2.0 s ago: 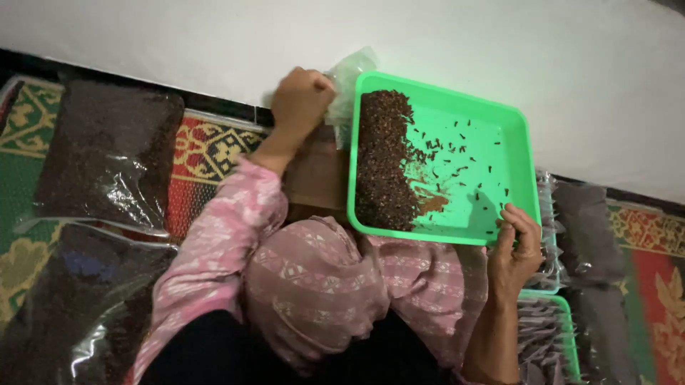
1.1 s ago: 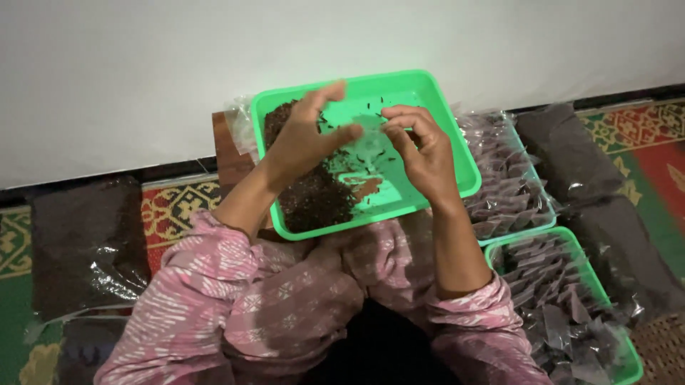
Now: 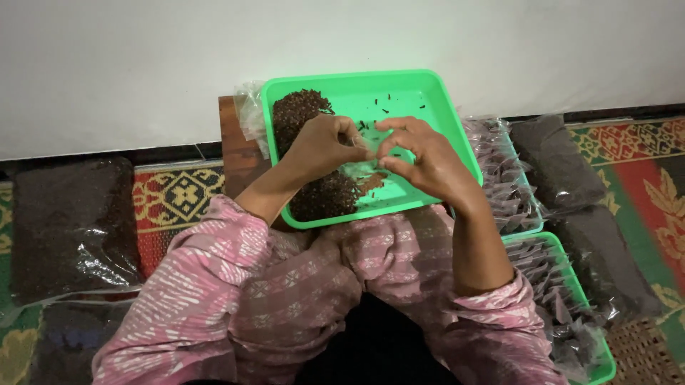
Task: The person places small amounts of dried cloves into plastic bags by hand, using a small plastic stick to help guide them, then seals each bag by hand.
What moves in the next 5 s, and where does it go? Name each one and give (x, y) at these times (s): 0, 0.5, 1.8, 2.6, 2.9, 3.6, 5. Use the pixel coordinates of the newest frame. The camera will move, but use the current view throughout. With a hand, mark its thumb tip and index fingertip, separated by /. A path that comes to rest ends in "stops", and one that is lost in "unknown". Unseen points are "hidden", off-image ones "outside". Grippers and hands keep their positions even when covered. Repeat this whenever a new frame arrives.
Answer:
small clear plastic bag: (370, 144) (385, 125) (363, 133) (302, 104) (304, 107) (311, 113) (356, 135)
handful of dried cloves: hidden hidden hidden hidden hidden (358, 189) (377, 117)
left hand: (368, 150)/(361, 148) (372, 151)/(371, 151) (379, 154)/(369, 111) (328, 104)/(310, 75) (331, 107)/(312, 77) (335, 116)/(316, 85) (367, 152)/(350, 127)
right hand: (383, 163)/(380, 157) (407, 133)/(410, 128) (362, 150)/(351, 136) (356, 142)/(342, 119) (336, 151)/(326, 133) (370, 209)/(345, 170) (382, 133)/(364, 114)

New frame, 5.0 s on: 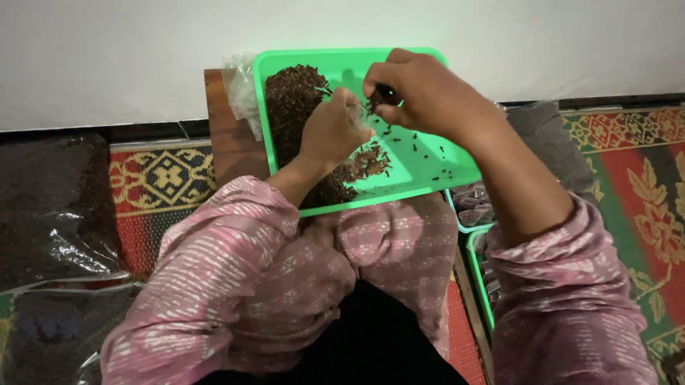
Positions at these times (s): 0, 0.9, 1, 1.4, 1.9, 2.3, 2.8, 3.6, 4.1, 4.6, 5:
small clear plastic bag: (358, 115) (359, 112) (360, 113) (364, 116) (374, 109) (368, 115) (363, 109) (344, 106) (342, 106) (352, 119) (362, 117)
handful of dried cloves: (384, 96) (353, 102) (354, 103) (358, 107) hidden hidden hidden hidden hidden hidden hidden
left hand: (368, 134)/(351, 107) (375, 131)/(358, 101) (374, 130)/(358, 104) (382, 127)/(363, 86) (390, 145)/(362, 81) (384, 130)/(371, 108) (375, 120)/(364, 116) (364, 116)/(350, 110) (362, 117)/(347, 111) (367, 127)/(356, 120) (370, 132)/(359, 122)
right hand: (388, 113)/(371, 92) (382, 116)/(369, 106) (379, 134)/(366, 118) (379, 125)/(379, 118) (392, 107)/(395, 109) (377, 130)/(375, 118) (408, 135)/(397, 91) (350, 190)/(334, 152) (388, 187)/(370, 140) (368, 175)/(363, 165) (395, 123)/(392, 114)

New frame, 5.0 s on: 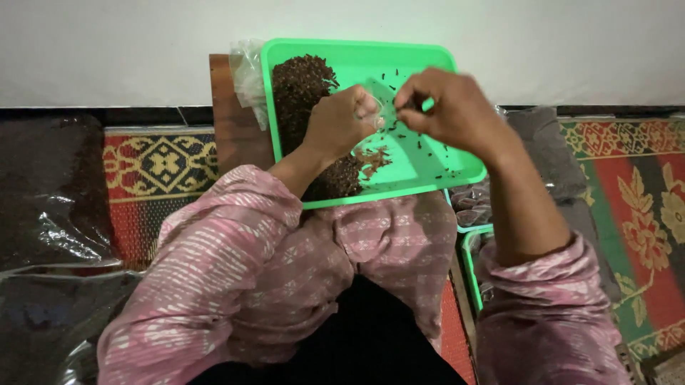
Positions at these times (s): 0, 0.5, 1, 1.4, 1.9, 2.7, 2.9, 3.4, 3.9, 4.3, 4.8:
small clear plastic bag: (370, 110) (368, 111) (349, 95) (349, 96) (352, 96) (361, 110) (364, 105) (365, 103) (364, 106) (376, 96) (385, 100)
left hand: (378, 125)/(367, 115) (378, 129)/(369, 110) (368, 106)/(354, 98) (368, 109)/(355, 97) (369, 108)/(355, 101) (375, 120)/(362, 107) (377, 121)/(359, 104) (376, 124)/(358, 103) (387, 118)/(361, 103) (379, 128)/(373, 109) (395, 137)/(393, 111)
right hand: (405, 118)/(402, 108) (382, 114)/(374, 94) (390, 174)/(377, 149) (333, 177)/(325, 159) (397, 183)/(380, 142) (396, 144)/(389, 132) (399, 105)/(394, 87) (382, 95)/(375, 86) (384, 116)/(383, 109) (404, 92)/(409, 95) (409, 102)/(409, 96)

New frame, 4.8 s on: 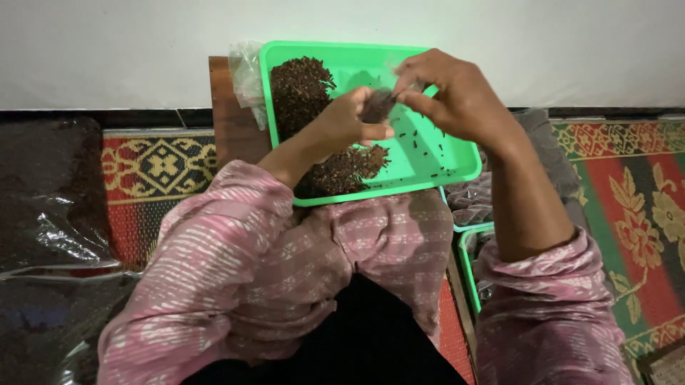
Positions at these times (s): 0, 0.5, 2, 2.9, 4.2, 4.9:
small clear plastic bag: (381, 98) (389, 97) (333, 92) (355, 106) (339, 100) (344, 100)
left hand: (391, 134)/(389, 110) (378, 123)/(376, 118) (359, 103)/(335, 85) (366, 124)/(353, 106) (359, 116)/(344, 97) (361, 117)/(348, 98)
right hand: (404, 100)/(405, 94) (417, 97)/(416, 94) (369, 180)/(354, 146) (394, 120)/(391, 108) (353, 174)/(347, 159) (366, 166)/(356, 156)

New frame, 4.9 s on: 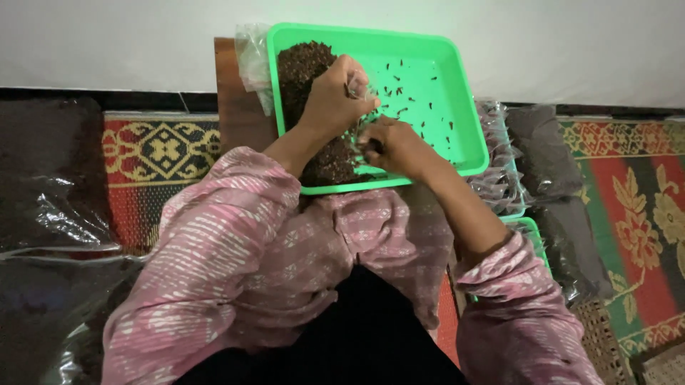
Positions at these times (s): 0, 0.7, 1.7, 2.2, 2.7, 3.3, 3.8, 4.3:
right hand: (375, 156)/(366, 145) (380, 92)/(371, 69) (358, 168)/(355, 147) (364, 161)/(355, 147) (396, 99)/(395, 86) (405, 108)/(406, 95) (360, 166)/(360, 151) (356, 163)/(349, 148)

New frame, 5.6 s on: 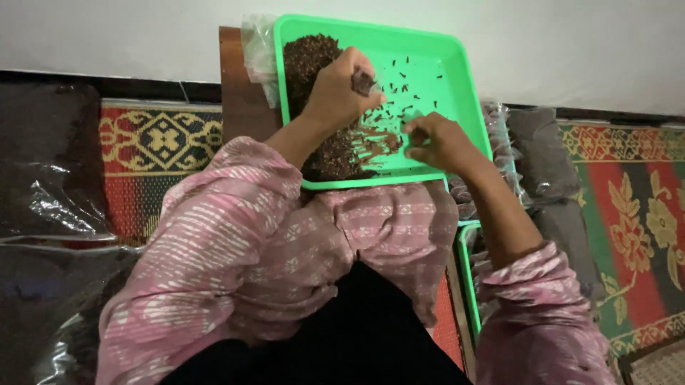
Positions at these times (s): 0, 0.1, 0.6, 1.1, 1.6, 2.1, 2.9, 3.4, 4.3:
small clear plastic bag: (364, 81) (364, 81) (363, 83) (370, 88) (367, 88) (392, 86) (422, 90) (438, 91) (512, 146)
left hand: (381, 98)/(368, 75) (381, 97)/(366, 76) (379, 101)/(367, 77) (382, 106)/(369, 83) (376, 102)/(370, 82) (394, 125)/(391, 67) (409, 123)/(424, 90) (431, 119)/(439, 92) (378, 159)/(385, 153)
right hand: (413, 155)/(408, 133) (399, 158)/(393, 143) (356, 158)/(348, 141) (397, 91)/(399, 81) (374, 102)/(376, 97) (426, 73)/(427, 70) (460, 89)/(460, 85) (481, 95)/(489, 89) (527, 141)/(528, 141)

